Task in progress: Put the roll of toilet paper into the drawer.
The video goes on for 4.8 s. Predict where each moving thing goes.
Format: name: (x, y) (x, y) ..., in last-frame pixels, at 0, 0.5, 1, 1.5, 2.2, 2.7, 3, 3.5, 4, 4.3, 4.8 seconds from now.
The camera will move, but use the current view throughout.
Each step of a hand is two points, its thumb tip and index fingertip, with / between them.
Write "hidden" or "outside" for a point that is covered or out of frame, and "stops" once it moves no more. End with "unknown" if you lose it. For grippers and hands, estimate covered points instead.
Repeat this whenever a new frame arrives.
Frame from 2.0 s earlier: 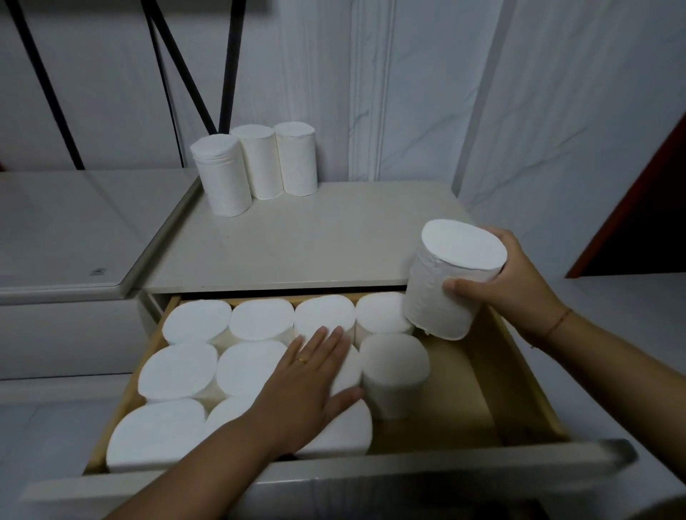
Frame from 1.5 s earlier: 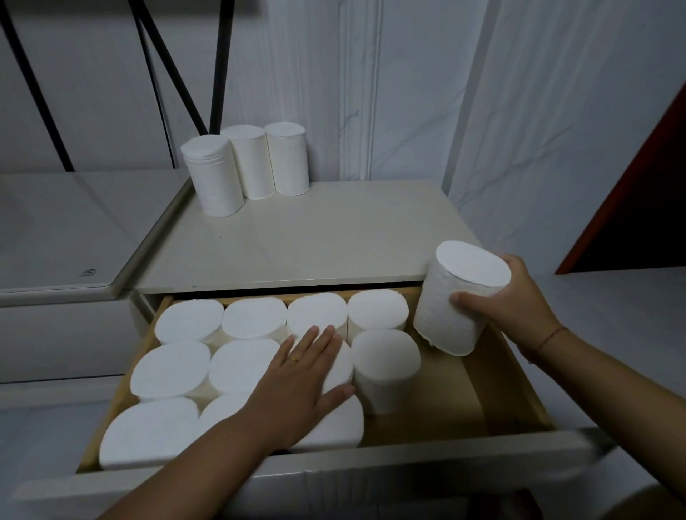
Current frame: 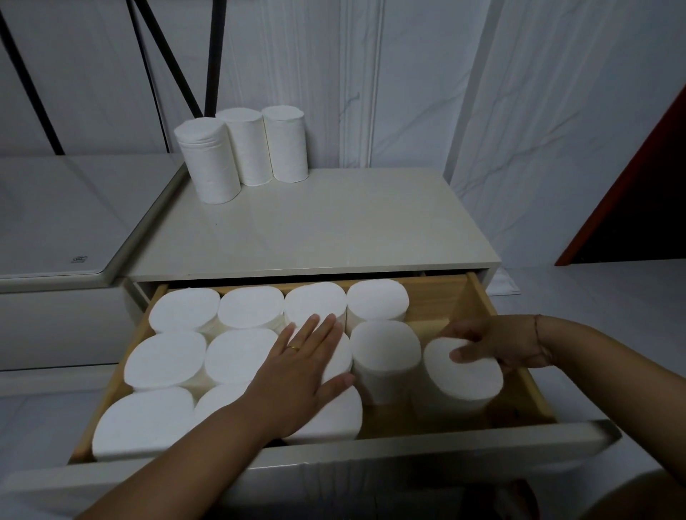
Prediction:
white toilet paper roll: (459, 380) (420, 405) (397, 406) stops
white toilet paper roll: (285, 144) (285, 144) (285, 144) (285, 144) (285, 144) (285, 144) (286, 143) (290, 148) (335, 192) (385, 228) (453, 291)
left hand: (350, 372)/(342, 316) (350, 373)/(341, 315) (351, 373)/(341, 314) (350, 369)/(341, 313) (303, 280)/(292, 236) (292, 254)/(285, 216) (293, 245)/(286, 209) (297, 257)/(291, 222) (327, 296)/(319, 251) (353, 338)/(343, 287) (385, 359)/(372, 308)
right hand: (451, 358)/(435, 342) (415, 397)/(411, 396) (392, 402)/(389, 388) (386, 354)/(388, 326) (300, 189)/(336, 161) (273, 144)/(313, 123) (269, 136)/(304, 118) (278, 144)/(307, 128) (325, 194)/(347, 165) (376, 232)/(398, 191) (449, 303)/(470, 256)

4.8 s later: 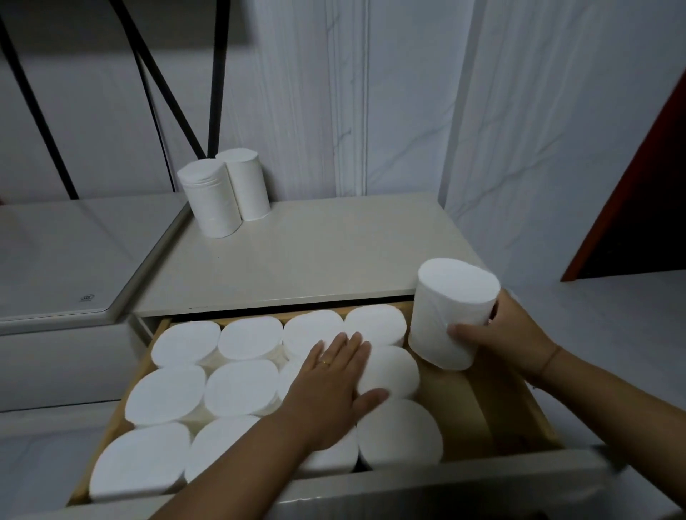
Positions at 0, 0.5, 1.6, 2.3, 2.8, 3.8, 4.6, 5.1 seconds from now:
white toilet paper roll: (451, 313) (434, 349) (425, 331) stops
white toilet paper roll: (210, 198) (210, 198) (210, 198) (210, 198) (210, 198) (204, 205) (239, 255) (298, 272)
left hand: (382, 386)/(369, 334) (382, 394)/(369, 338) (381, 373)/(370, 323) (317, 336)/(306, 289) (250, 319)/(244, 273) (197, 292)/(191, 255) (224, 318)/(217, 268) (271, 356)/(270, 300)
right hand: (444, 326)/(463, 278) (432, 375)/(443, 333) (435, 343)/(423, 311) (353, 290)/(362, 268) (247, 233)/(266, 202) (174, 195)/(194, 171) (200, 247)/(221, 195) (284, 263)/(287, 214)

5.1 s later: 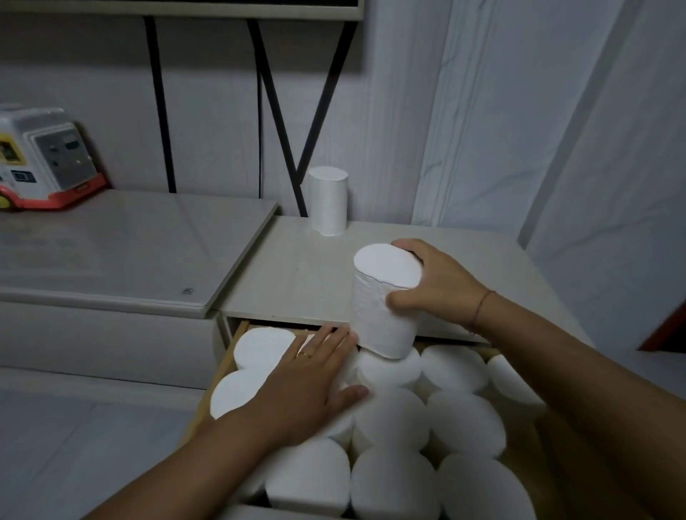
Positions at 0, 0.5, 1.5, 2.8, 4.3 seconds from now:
white toilet paper roll: (386, 300) (534, 378) (553, 447) (540, 436) hidden
left hand: (364, 387)/(359, 325) (451, 454)/(443, 381) (473, 475)/(465, 401) (425, 421)/(416, 357) (321, 300)/(308, 260)
right hand: (384, 292)/(389, 242) (526, 381)/(521, 311) (548, 462)/(529, 390) (492, 392)/(492, 344) (315, 183)/(350, 161)

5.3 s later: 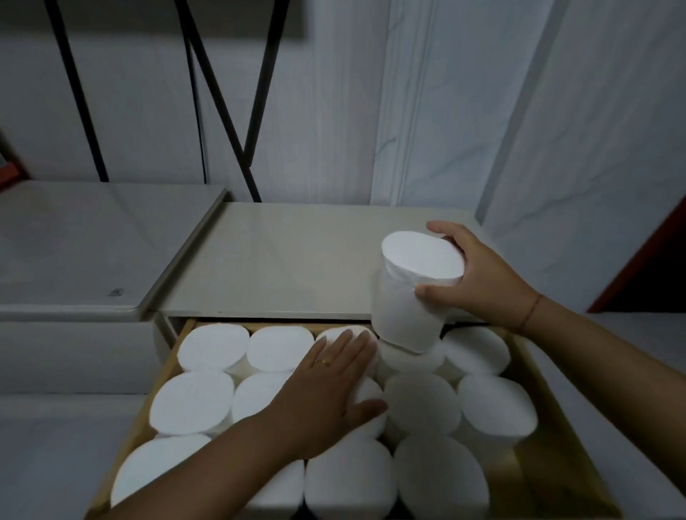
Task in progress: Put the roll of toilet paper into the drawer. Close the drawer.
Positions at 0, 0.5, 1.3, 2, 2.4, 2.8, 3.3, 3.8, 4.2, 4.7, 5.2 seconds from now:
white toilet paper roll: (416, 291) (641, 494) outside outside outside outside outside outside outside hidden hidden
wooden drawer with a white front: (348, 509) (348, 509) (348, 509) (348, 509) (348, 509) (348, 509) (348, 510) (352, 440) (353, 386) (356, 366) (357, 358)
left hand: (383, 402)/(377, 334) (401, 462)/(396, 387) (401, 461)/(397, 387) (401, 468)/(398, 392) (391, 459)/(386, 383) (360, 431)/(348, 364) outside/(377, 416) (370, 410)/(358, 338) (344, 339)/(328, 295) (337, 313)/(324, 304) (334, 304)/(324, 290)
right hand: (414, 287)/(428, 223) (565, 438)/(535, 337) (595, 480)/(542, 364) (537, 482)/(510, 432) (492, 458)/(484, 361) (450, 452)/(447, 374) (405, 471)/(423, 414) (394, 387)/(413, 353) (387, 331)/(400, 296) (396, 305)/(405, 308) (395, 295)/(398, 288)

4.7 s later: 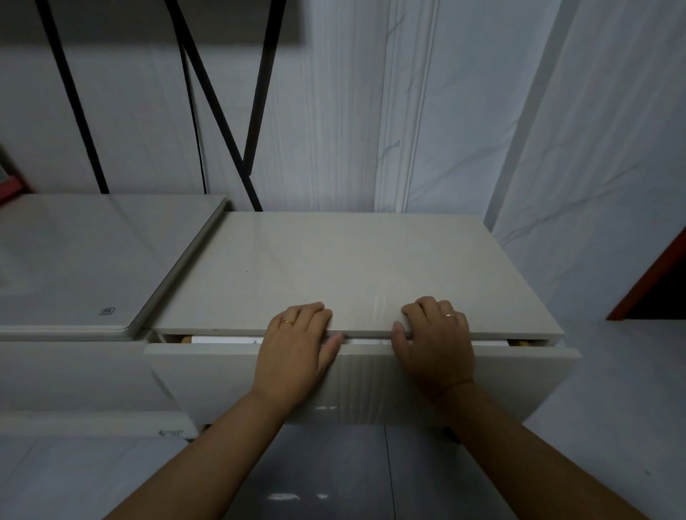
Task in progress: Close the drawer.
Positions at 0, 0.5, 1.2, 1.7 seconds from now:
left hand: (338, 332)/(325, 321) (335, 321)/(325, 305) (335, 319)/(326, 307) (340, 322)/(331, 298)
right hand: (401, 322)/(411, 325) (401, 312)/(404, 303) stops

